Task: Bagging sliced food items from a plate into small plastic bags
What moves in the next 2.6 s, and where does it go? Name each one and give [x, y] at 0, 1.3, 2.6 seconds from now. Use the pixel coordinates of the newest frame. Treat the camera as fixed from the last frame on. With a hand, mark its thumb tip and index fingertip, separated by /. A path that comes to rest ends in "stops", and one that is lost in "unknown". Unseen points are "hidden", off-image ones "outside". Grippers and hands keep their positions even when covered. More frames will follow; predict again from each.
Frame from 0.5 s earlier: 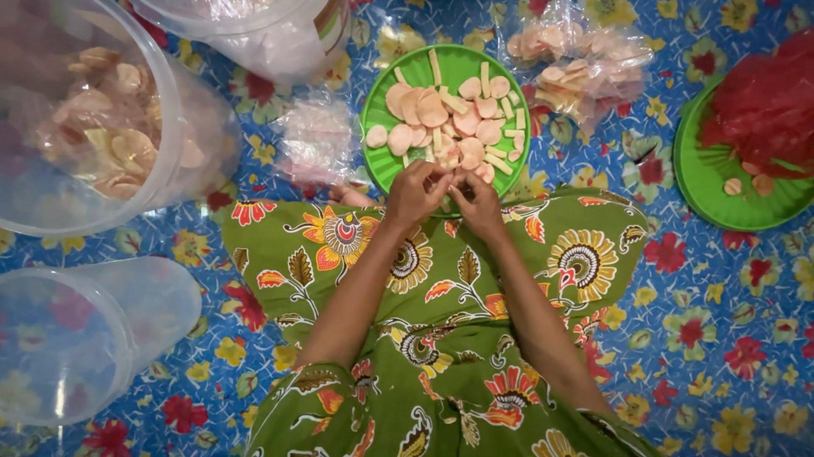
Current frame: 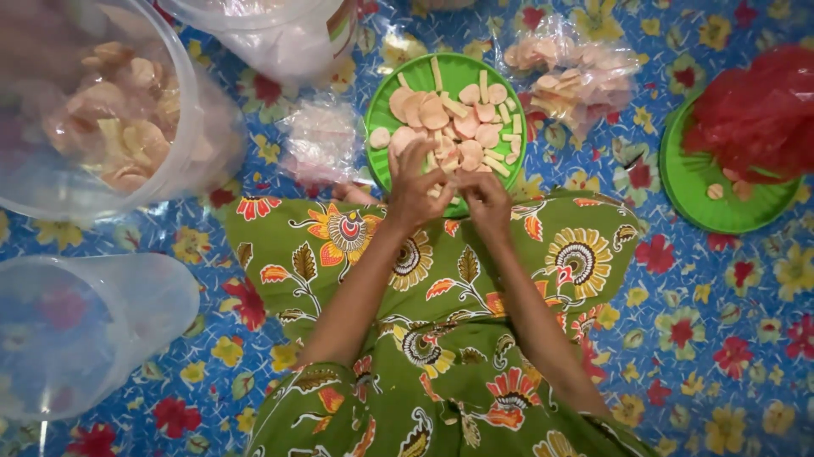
left hand: [451, 181]/[441, 182] [433, 182]/[430, 166] [433, 180]/[431, 163]
right hand: [458, 187]/[459, 186] [475, 179]/[477, 166] [476, 178]/[484, 167]

